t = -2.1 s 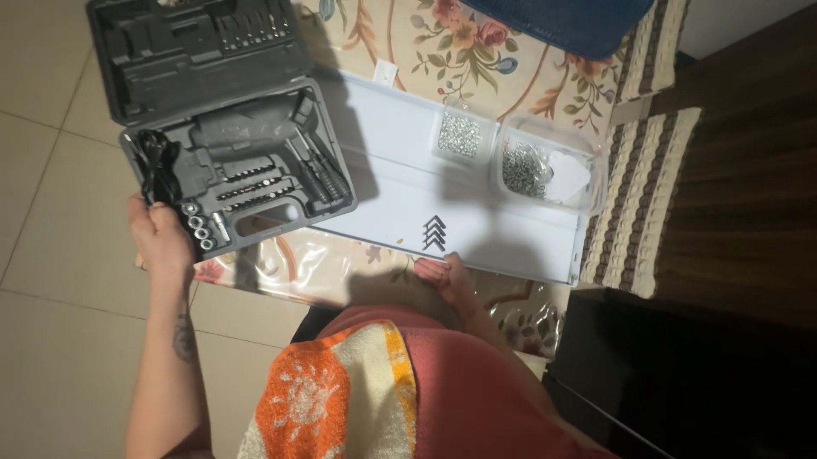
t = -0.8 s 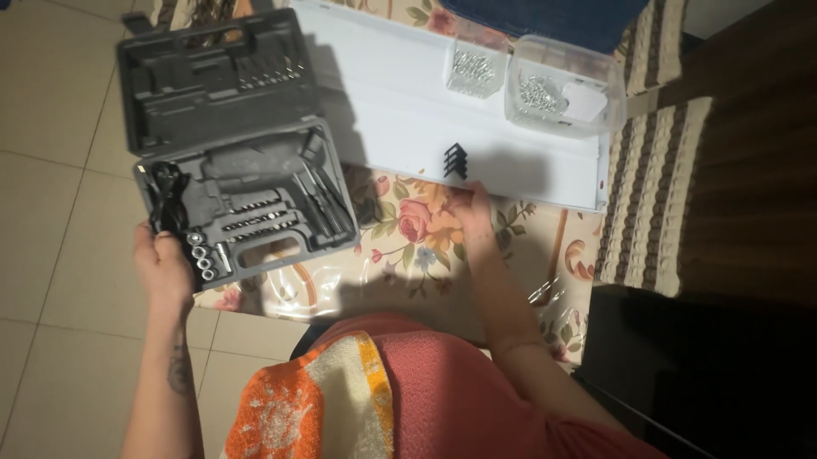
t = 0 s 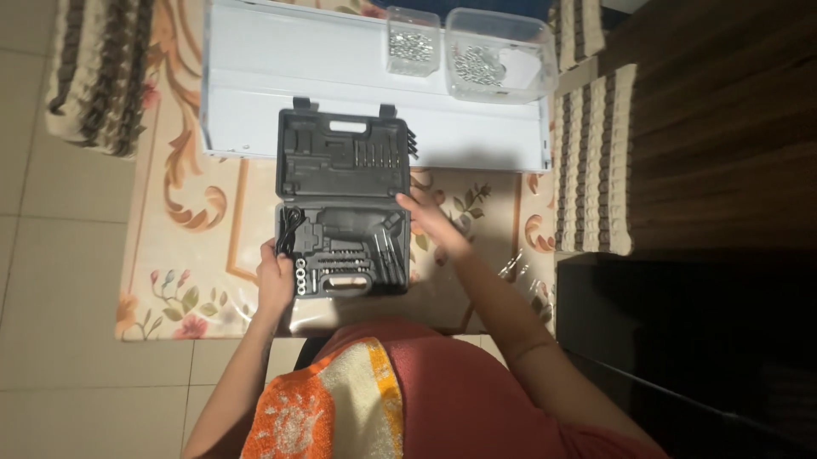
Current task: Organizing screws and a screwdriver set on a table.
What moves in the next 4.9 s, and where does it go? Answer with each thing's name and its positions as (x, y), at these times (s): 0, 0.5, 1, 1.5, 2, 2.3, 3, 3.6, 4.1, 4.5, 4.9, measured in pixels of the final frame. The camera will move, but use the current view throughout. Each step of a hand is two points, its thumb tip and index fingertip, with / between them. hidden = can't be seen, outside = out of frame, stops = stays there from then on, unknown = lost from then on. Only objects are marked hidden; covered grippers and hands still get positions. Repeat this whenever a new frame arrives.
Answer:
small clear tub of nuts: (412, 43) (412, 43) (412, 43) (410, 26) (410, 35) (412, 38) (409, 39) (414, 29) (418, 36) stops
large clear tub of screws: (498, 59) (498, 59) (495, 28) (530, 71) outside stops
stack of white corner brackets: (518, 69) (518, 69) (518, 69) (518, 69) (518, 69) (529, 102) (498, 98) (494, 102) (488, 113) (482, 115) (484, 102)
left hand: (282, 255)/(278, 240) (296, 243)/(281, 222) (390, 113)/(389, 88) (411, 56)/(410, 51) (414, 61)/(414, 59) (408, 68)/(411, 66) (407, 69)/(406, 68) (427, 56)/(436, 40) (464, 105)/(468, 102) (457, 105)/(470, 99) (450, 107)/(454, 107)
right hand: (401, 194)/(396, 190) (418, 184)/(422, 180) (508, 79)/(495, 86) (516, 148)/(502, 151) (517, 142)/(516, 167) (523, 111)/(547, 107) (483, 116)/(499, 101) (485, 116)/(502, 108) (482, 121)/(501, 109) (474, 125)/(490, 118) (473, 115)/(488, 104)

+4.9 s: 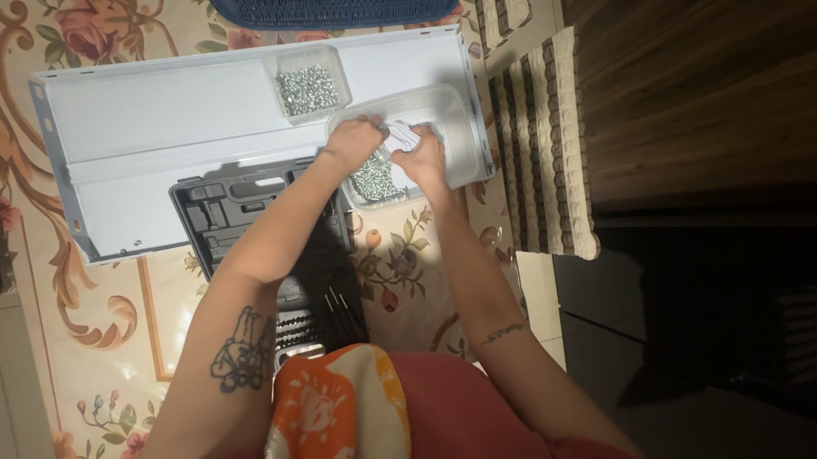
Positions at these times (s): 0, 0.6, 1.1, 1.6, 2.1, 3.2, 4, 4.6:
stack of white corner brackets: (402, 143) (402, 147) (410, 149) (428, 138) (424, 141) (447, 149) (445, 150) (389, 237)
small clear plastic bag of parts: hidden hidden hidden (389, 133) (394, 139) (391, 134) (386, 127) (254, 266)
left hand: (370, 145)/(376, 142) (367, 150)/(374, 149) (377, 145)/(385, 134) (367, 133)/(384, 122) (385, 156)/(387, 130) (374, 143)/(378, 137) (362, 138)/(366, 133) (286, 270)/(277, 260)
right hand: (396, 152)/(412, 134) (405, 160)/(420, 136) (407, 154)/(417, 139) (426, 143)/(434, 131) (422, 143)/(431, 134) (444, 146)/(451, 131) (441, 149)/(448, 135) (401, 215)/(391, 195)

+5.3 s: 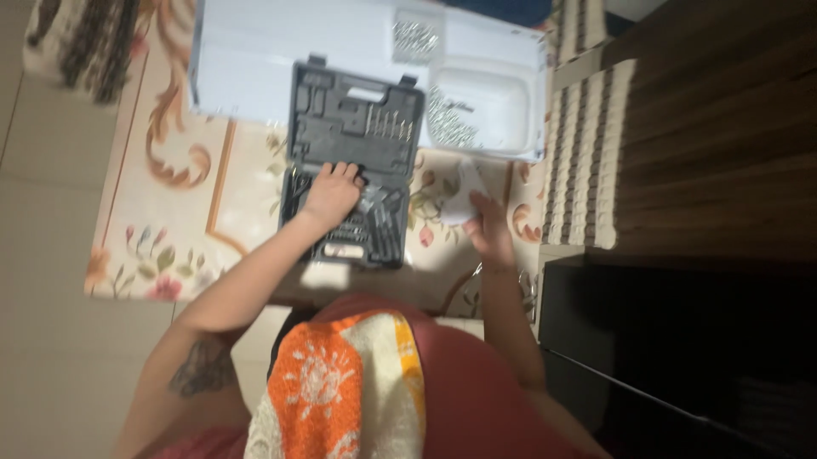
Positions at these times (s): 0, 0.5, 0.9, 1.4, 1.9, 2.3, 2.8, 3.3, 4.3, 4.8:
small clear tub of nuts: (416, 36) (416, 36) (416, 36) (416, 36) (416, 36) (416, 36) (424, 9) outside (537, 57) (453, 185)
large clear tub of screws: (480, 108) (480, 108) (480, 108) (480, 108) (480, 108) (480, 108) (480, 108) (480, 108) (480, 108) (497, 84)
stack of white corner brackets: (462, 199) (502, 177) (504, 163) (489, 152) (444, 172) (507, 97) (559, 96) (597, 92) (581, 130) (587, 9)
small clear plastic bag of parts: (366, 198) (365, 188) (364, 181) (363, 171) stops
small metal bit holder: (461, 106) (463, 92) (464, 84) (444, 80) (353, 145) hidden hidden hidden hidden hidden
left hand: (361, 193)/(362, 180) (461, 92)/(460, 87) (462, 111)/(462, 99) (425, 87)/(426, 87) (351, 165)/(355, 162) (374, 139)/(377, 134) (404, 9)/outside outside (483, 105)/(468, 86) (482, 76)/(474, 67)
right hand: (478, 188)/(470, 174) (503, 197)/(506, 184) (504, 182)/(500, 169) (494, 173)/(482, 162) (463, 177)/(445, 165) (505, 130)/(511, 109) (557, 129)/(562, 115) (591, 133)/(598, 118) (571, 161)/(578, 147) (541, 79)/(552, 55)

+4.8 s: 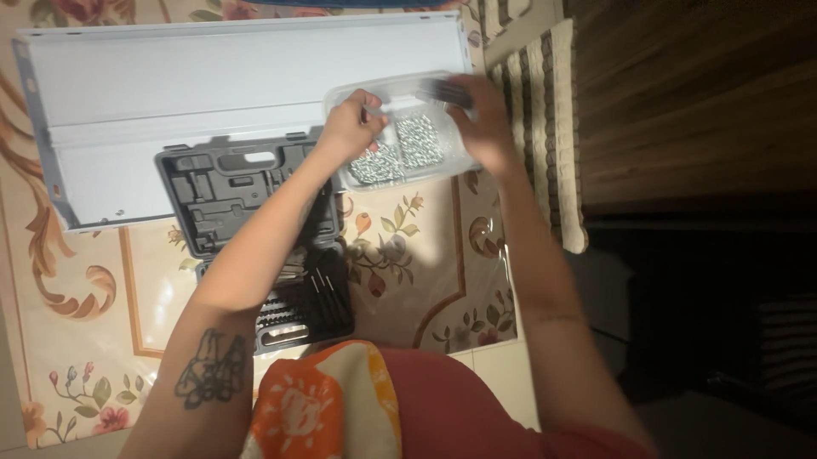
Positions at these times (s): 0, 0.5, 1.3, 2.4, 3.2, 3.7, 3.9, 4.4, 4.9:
dark gray screwdriver set case: (266, 249) (266, 249) (266, 249) (245, 243) (293, 231) (293, 231) (284, 231) (280, 214) (267, 275)
large clear tub of screws: (402, 131) (397, 138) (397, 126) (408, 259) (440, 238) (406, 248) stops
stack of white corner brackets: (446, 93) (390, 93) (340, 323) stops
left hand: (386, 121)/(376, 110) (345, 149)/(340, 132) (204, 203)/(168, 183) (235, 263)/(240, 233) (209, 182)/(202, 172) (213, 185)/(206, 175) (245, 236)/(221, 218) (191, 145)/(190, 148) (220, 280)/(213, 255)
right hand: (450, 110)/(453, 84) (416, 100)/(405, 82) (446, 130)/(454, 116) (455, 223)/(450, 214) (476, 240)/(479, 230) (407, 262)/(414, 242) (351, 272)/(354, 249) (350, 167)/(352, 162) (356, 264)/(351, 234)

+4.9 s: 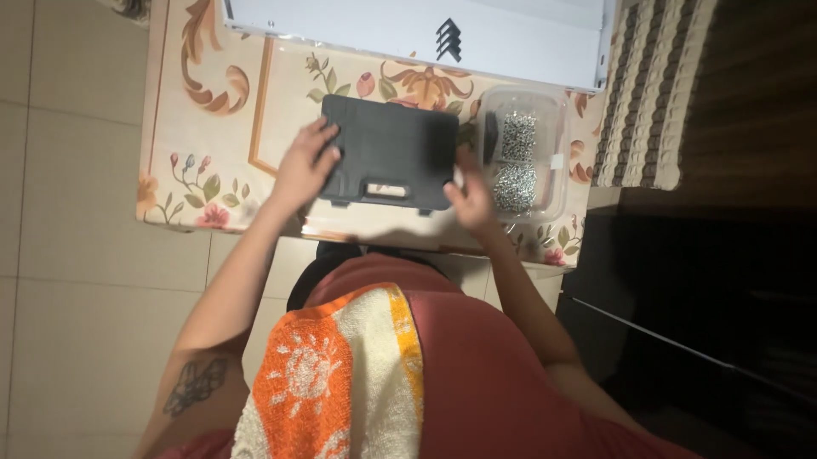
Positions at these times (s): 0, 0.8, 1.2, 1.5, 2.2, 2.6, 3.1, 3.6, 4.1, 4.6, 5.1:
dark gray screwdriver set case: (388, 153) (396, 148) (395, 162) (396, 157) (433, 166) stops
white metal shelf panel: (419, 13) (419, 13) (419, 13) (419, 13) (419, 13) (419, 13) (419, 13) (419, 13) (437, 5) outside outside
large clear tub of screws: (523, 156) (523, 156) (516, 165) (511, 164) (545, 180) stops
bunch of black corner pieces: (448, 40) (448, 40) (448, 40) (448, 40) (461, 10) (424, 50) (417, 37) (529, 127) (496, 200) (488, 201) (488, 201)
left hand: (335, 149)/(333, 124) (352, 200)/(347, 144) (351, 209)/(343, 153) (353, 204)/(340, 149) (359, 176)/(331, 122) (366, 169)/(339, 110) (357, 166)/(331, 109) (274, 55)/(273, 62) (268, 35)/(265, 29) (437, 71)/(446, 74) (473, 150)/(476, 84)
right hand: (462, 177)/(462, 148) (424, 205)/(437, 163) (466, 220)/(476, 206) (461, 213)/(464, 205) (464, 13)/outside (426, 62)/(427, 31) (423, 53)/(419, 10) (517, 131)/(516, 110) (488, 209)/(499, 185) (556, 218)/(565, 209) (499, 192)/(536, 153)

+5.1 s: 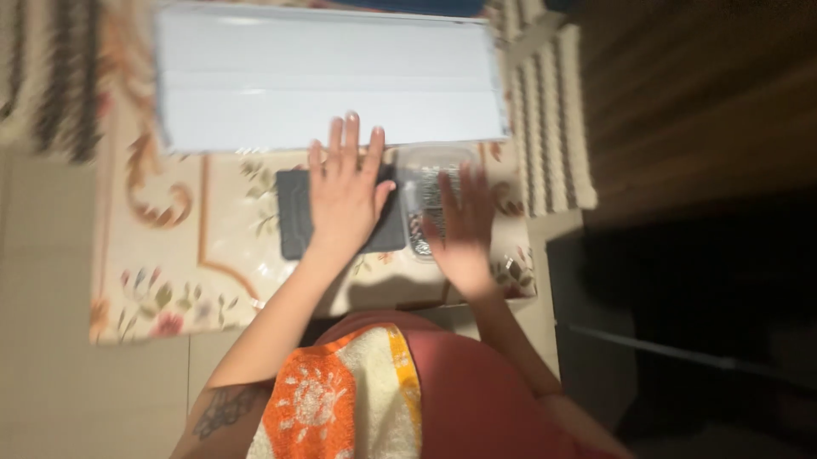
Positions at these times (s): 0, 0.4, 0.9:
left hand: (392, 186)/(377, 132) (335, 177)/(289, 119) (239, 162)/(284, 127)
right hand: (423, 217)/(441, 177) (366, 184)/(381, 126) (468, 153)/(438, 112)

